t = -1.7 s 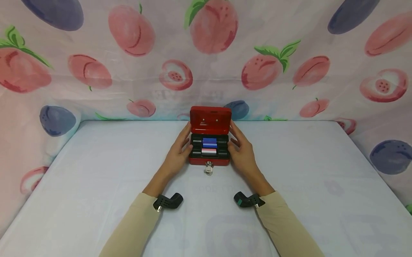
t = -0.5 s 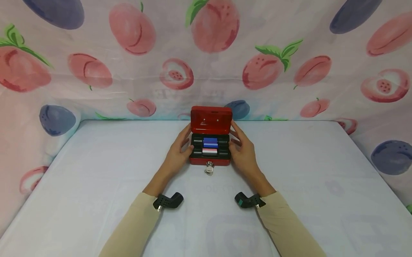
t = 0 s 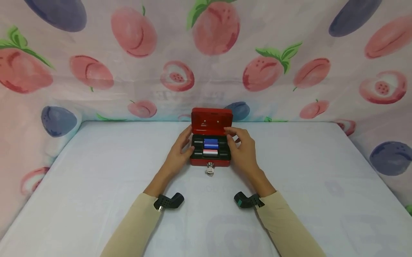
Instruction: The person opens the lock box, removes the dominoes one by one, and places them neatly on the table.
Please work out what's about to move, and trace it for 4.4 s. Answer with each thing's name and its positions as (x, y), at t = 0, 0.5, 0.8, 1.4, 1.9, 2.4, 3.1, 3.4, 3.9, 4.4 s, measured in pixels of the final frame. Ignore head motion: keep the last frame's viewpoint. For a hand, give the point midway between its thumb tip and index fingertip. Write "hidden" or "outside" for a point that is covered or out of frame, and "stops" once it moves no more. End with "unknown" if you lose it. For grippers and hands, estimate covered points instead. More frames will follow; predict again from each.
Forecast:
purple domino: (211, 141) (211, 141) (211, 141) (210, 141) (210, 141) (210, 141) (212, 140) (215, 139) (223, 134) (236, 131)
right hand: (227, 132) (214, 140) (213, 141) (213, 143) (213, 143) (214, 142) (216, 137) (219, 134) (226, 131) (239, 128)

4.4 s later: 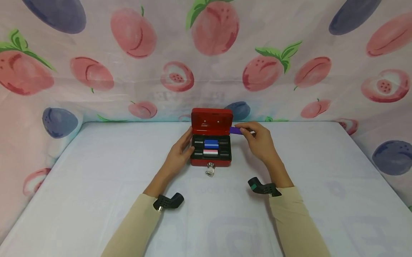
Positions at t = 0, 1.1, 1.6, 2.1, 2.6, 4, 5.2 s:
purple domino: (236, 131) (243, 140) stops
right hand: (239, 128) (246, 137) stops

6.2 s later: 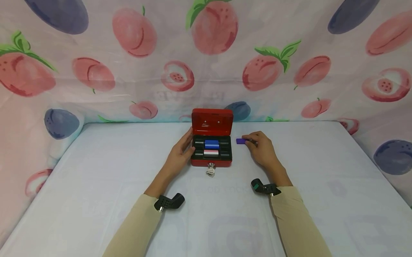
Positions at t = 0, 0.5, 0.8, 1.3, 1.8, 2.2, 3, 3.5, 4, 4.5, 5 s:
right hand: (246, 139) (247, 136) (245, 132) (232, 135) (223, 140) (217, 143) (215, 145) stops

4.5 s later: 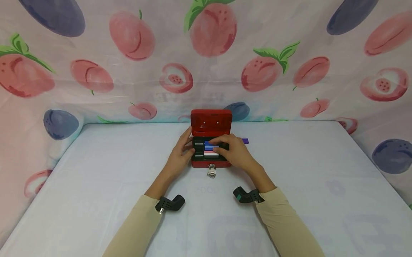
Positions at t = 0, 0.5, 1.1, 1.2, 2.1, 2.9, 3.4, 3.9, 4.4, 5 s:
light blue domino: (211, 146) (211, 146) (211, 146) (211, 145) (219, 139) (238, 130) (246, 131) (253, 134) (256, 137) (256, 141)
right hand: (213, 146) (213, 146) (214, 144) (214, 144) (221, 136) (241, 127) (250, 127) (256, 131) (260, 135) (261, 137)

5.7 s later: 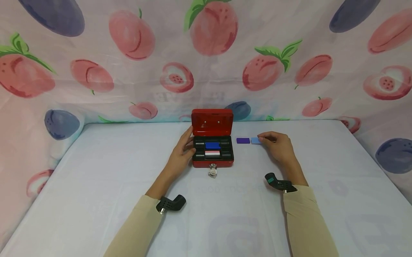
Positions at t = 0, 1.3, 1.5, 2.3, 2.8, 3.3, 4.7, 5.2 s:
right hand: (260, 137) (259, 137) (260, 137) (259, 137) (259, 137) (259, 138) (260, 136) (257, 127)

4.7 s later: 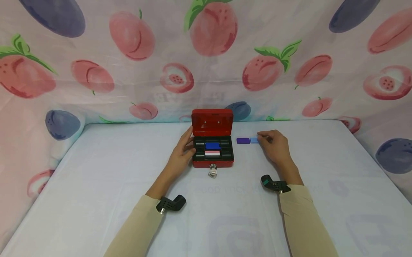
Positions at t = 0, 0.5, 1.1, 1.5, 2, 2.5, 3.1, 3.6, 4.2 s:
right hand: (260, 136) (257, 127) (243, 128) (235, 132) (221, 139) (215, 145) stops

